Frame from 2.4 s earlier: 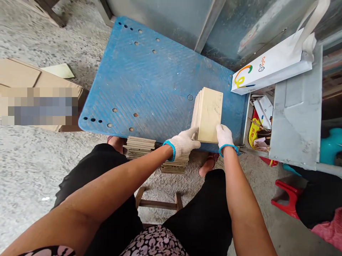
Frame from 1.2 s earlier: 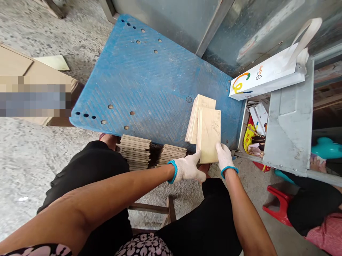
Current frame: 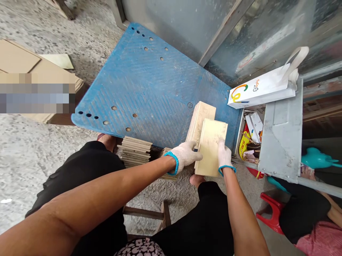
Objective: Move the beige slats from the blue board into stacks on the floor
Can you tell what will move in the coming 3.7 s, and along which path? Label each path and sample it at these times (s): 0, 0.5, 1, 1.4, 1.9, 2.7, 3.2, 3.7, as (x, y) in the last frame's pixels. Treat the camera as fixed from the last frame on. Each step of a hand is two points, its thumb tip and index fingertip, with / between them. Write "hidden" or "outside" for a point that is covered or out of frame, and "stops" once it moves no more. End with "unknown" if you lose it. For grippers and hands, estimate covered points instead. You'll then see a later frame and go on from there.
bunch of beige slats: (211, 147) (214, 163) (212, 185) (203, 208) (201, 206) (194, 166) (194, 164) (194, 161)
left hand: (201, 158)/(198, 151) (216, 166)/(212, 152) (202, 206)/(204, 198) (194, 224)/(197, 210) (150, 248)/(165, 225) (151, 207)/(157, 199) (153, 206)/(159, 195) (151, 209)/(158, 198)
right hand: (220, 139)/(213, 147) (222, 162)/(213, 157) (209, 200)/(210, 170) (196, 217)/(201, 207) (210, 216)/(211, 207) (195, 172)/(197, 166) (195, 171)/(196, 164) (194, 167)/(196, 158)

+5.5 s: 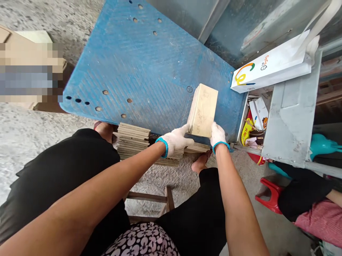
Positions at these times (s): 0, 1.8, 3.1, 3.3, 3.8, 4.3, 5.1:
bunch of beige slats: (204, 111) (208, 121) (197, 212) (197, 216) (196, 173) (192, 159) (194, 156)
right hand: (213, 122)/(209, 123) (221, 132)/(211, 138) (200, 233)/(200, 208) (203, 232)/(202, 215) (201, 183)/(203, 175) (192, 164)/(194, 158) (194, 161)/(195, 156)

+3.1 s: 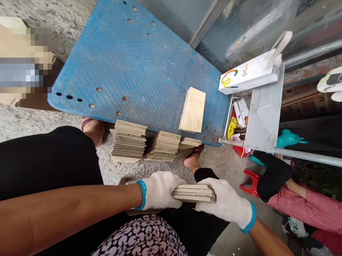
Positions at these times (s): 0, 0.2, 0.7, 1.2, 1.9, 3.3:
bunch of beige slats: (194, 193) (193, 198) (190, 166) (185, 154) (187, 151) (190, 148)
left hand: (179, 206)/(185, 196) (172, 209)/(184, 185) (154, 186)/(162, 182) (152, 178)/(157, 176) (156, 178)/(160, 176) (186, 149)/(185, 140)
right hand: (197, 208)/(196, 190) (199, 210)/(198, 197) (194, 174)/(195, 168) (185, 159)/(186, 154) (186, 156)/(187, 151) (199, 121)/(199, 127)

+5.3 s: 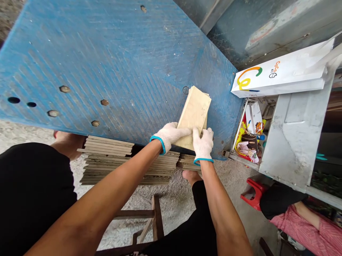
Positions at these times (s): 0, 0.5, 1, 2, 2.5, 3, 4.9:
bunch of beige slats: (193, 117) (205, 134) (225, 208) (186, 175) (185, 174) (189, 171) (189, 171)
left hand: (192, 133)/(188, 131) (198, 160)/(196, 151) (194, 229)/(196, 223) (154, 215)/(161, 201) (161, 213)/(167, 200) (188, 210)/(190, 201) (195, 125)/(190, 126)

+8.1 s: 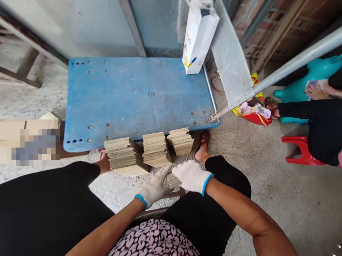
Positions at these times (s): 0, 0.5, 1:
bunch of beige slats: (174, 178) (182, 162) (180, 158)
left hand: (171, 188)/(173, 166) (158, 191)/(160, 178) (161, 188)/(161, 177)
right hand: (179, 182)/(176, 175) (186, 167)/(185, 160) (185, 161)/(184, 155)

